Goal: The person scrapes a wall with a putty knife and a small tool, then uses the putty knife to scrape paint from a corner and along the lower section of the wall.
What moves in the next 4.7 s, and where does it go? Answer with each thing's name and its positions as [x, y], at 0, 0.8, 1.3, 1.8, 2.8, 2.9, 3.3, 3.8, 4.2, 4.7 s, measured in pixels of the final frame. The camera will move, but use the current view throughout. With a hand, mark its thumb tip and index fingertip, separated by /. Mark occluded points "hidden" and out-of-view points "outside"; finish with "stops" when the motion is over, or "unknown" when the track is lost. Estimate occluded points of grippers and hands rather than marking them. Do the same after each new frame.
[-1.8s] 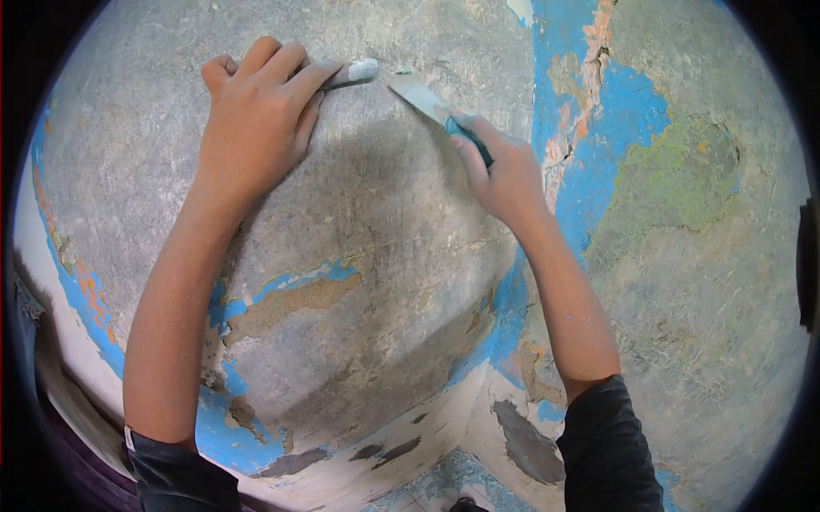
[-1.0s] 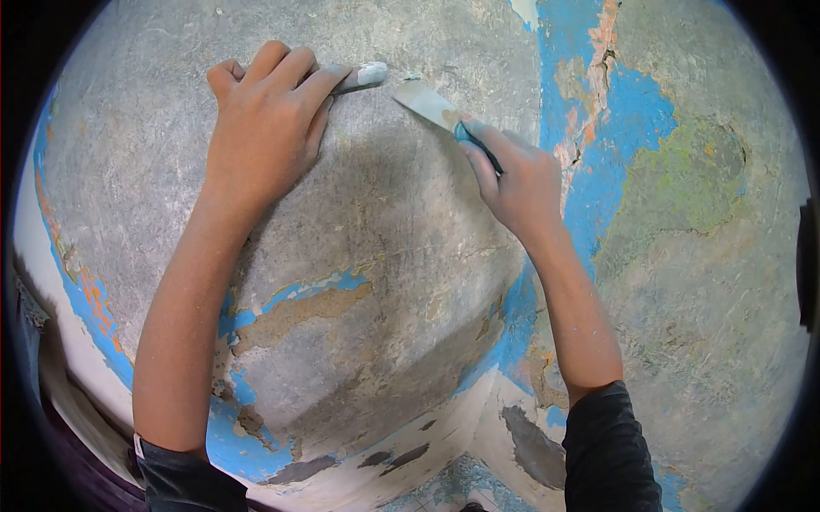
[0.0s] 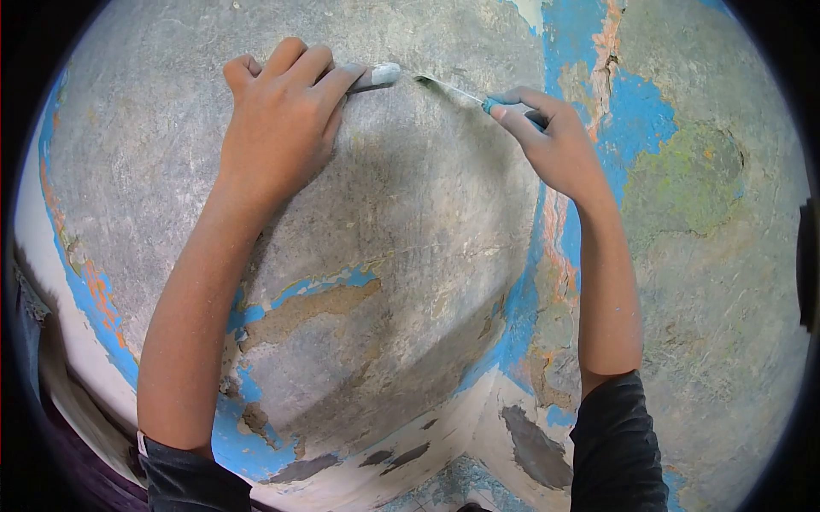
putty knife with teal handle: [483, 102] [470, 119] [473, 298] [476, 352] [496, 339] [496, 339] [502, 329] [498, 334] stops
small white-tipped scraper tool: [368, 79] [373, 81] [376, 119] [408, 386] [415, 372] [415, 366] stops
left hand: [335, 92]/[359, 68] [338, 100]/[368, 69] [343, 142]/[367, 108] [403, 397]/[408, 385] [405, 374]/[415, 372] [405, 369]/[415, 368] stops
right hand: [499, 111]/[501, 115] [481, 135]/[482, 129] [478, 312]/[478, 301] [480, 370]/[483, 355] [497, 351]/[495, 345] stops

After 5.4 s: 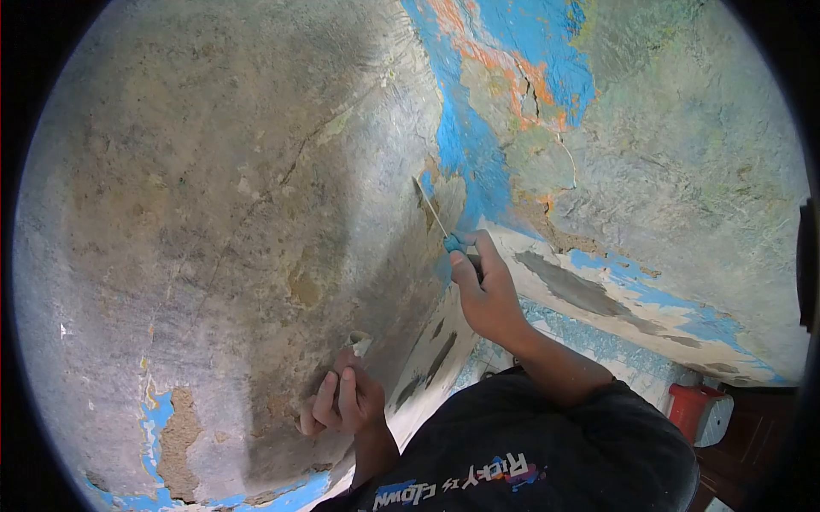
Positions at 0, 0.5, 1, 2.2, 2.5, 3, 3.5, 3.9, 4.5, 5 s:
putty knife with teal handle: [448, 238] [446, 243] [441, 250] [474, 299] [493, 307] [452, 362] [434, 375] [428, 373] [427, 368] [435, 375]
small white-tipped scraper tool: [347, 358] [344, 357] [343, 357] [345, 347] [375, 371] [373, 411] [365, 421] [367, 419] [367, 416] [370, 408]
left hand: [338, 363]/[347, 372] [338, 362]/[345, 371] [341, 359]/[348, 368] [337, 355]/[346, 360] [368, 372]/[373, 377] [368, 414]/[370, 420] [356, 426]/[362, 430] [360, 423]/[365, 429] [360, 422]/[366, 427] [364, 414]/[372, 420]
right hand: [456, 259]/[457, 253] [454, 262]/[454, 253] [450, 264]/[452, 257] [473, 314]/[474, 299] [496, 312]/[491, 313] [459, 359]/[453, 362] [441, 374]/[436, 378] [430, 374]/[424, 373] [426, 374]/[424, 368] [436, 381]/[432, 378]

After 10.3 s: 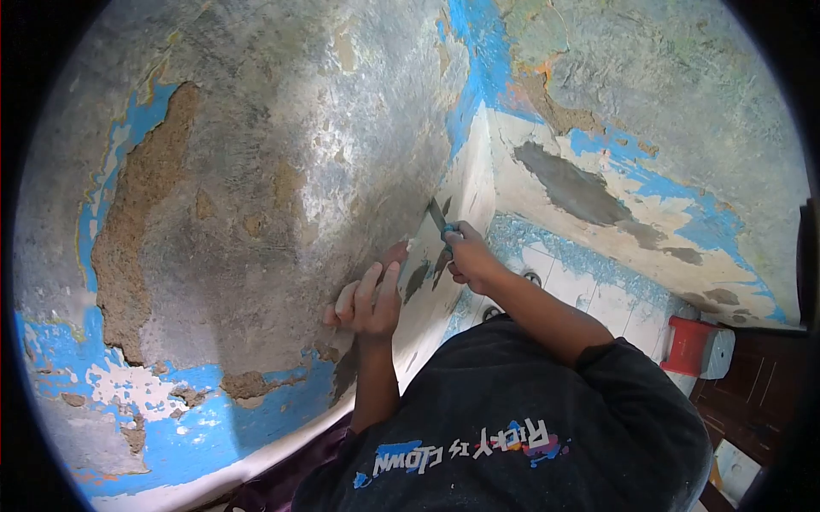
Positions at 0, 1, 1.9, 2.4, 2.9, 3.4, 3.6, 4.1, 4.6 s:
right hand: [446, 235]/[442, 234] [447, 226]/[442, 227] [452, 224]/[447, 225] [452, 225]/[447, 226] [451, 225]/[449, 228] [453, 222]/[450, 223] [457, 218]/[454, 219] [457, 221]/[451, 223] [456, 223]/[448, 224]

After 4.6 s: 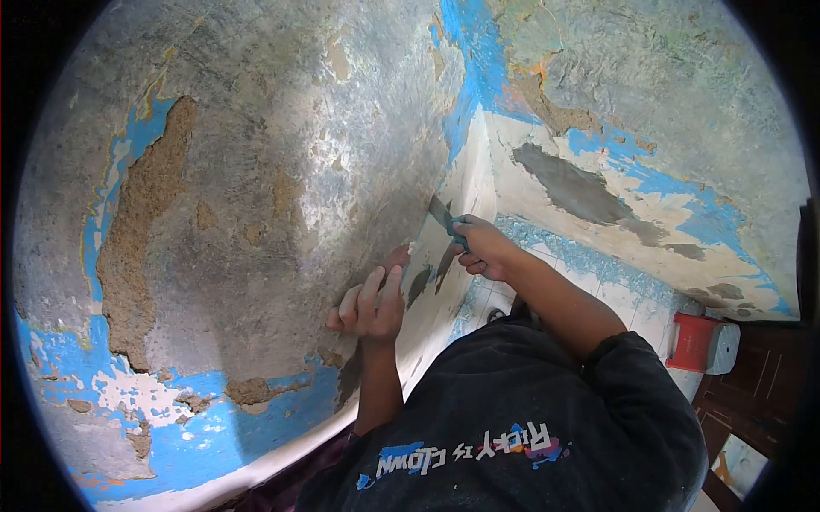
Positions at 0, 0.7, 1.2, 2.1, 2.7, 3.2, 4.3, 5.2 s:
putty knife with teal handle: [451, 223] [462, 245] [514, 265] [635, 298] [646, 311] [682, 349] [736, 381] [759, 307]
small white-tipped scraper tool: [397, 259] [395, 259] [418, 278] [597, 315] [618, 298] [671, 328] [754, 332] [798, 287]
left hand: [388, 275]/[397, 273] [386, 275]/[396, 271] [417, 290]/[421, 283] [595, 322]/[598, 312] [616, 310]/[617, 293] [667, 335]/[671, 320] [752, 340]/[754, 328] [795, 288]/[801, 286]
right hand: [456, 227]/[448, 228] [464, 249]/[460, 250] [512, 275]/[511, 273] [635, 310]/[631, 303] [646, 319]/[643, 313] [681, 357]/[679, 350] [737, 383]/[734, 380] [759, 309]/[758, 306]

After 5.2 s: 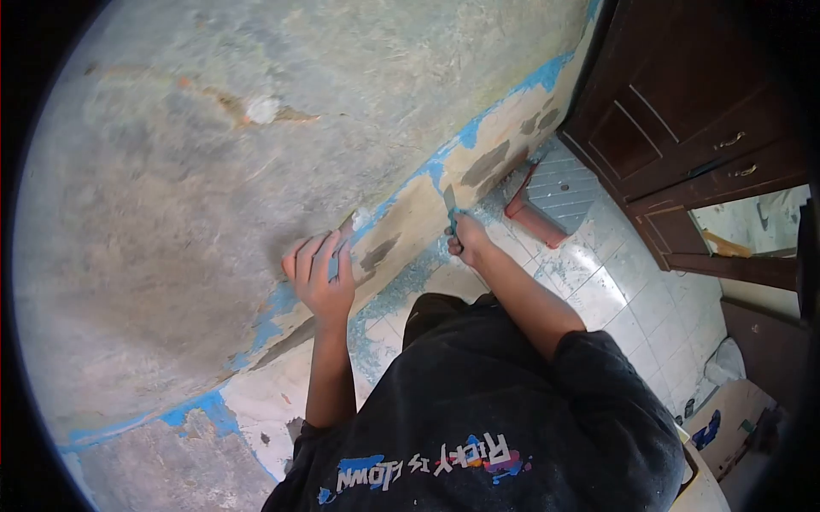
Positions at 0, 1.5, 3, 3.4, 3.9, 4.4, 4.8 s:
putty knife with teal handle: [452, 212] [454, 165] stops
small white-tipped scraper tool: [346, 232] [426, 124] [411, 129] [411, 129] [413, 127] [409, 131] [390, 185]
left hand: [343, 246]/[337, 234] [406, 139]/[416, 124] [391, 143]/[401, 132] [392, 143]/[402, 132] [392, 142]/[404, 125] [391, 147]/[401, 131] [383, 203]/[381, 189]
right hand: [454, 215]/[450, 215] [454, 166]/[453, 166] [452, 163]/[447, 165] stops

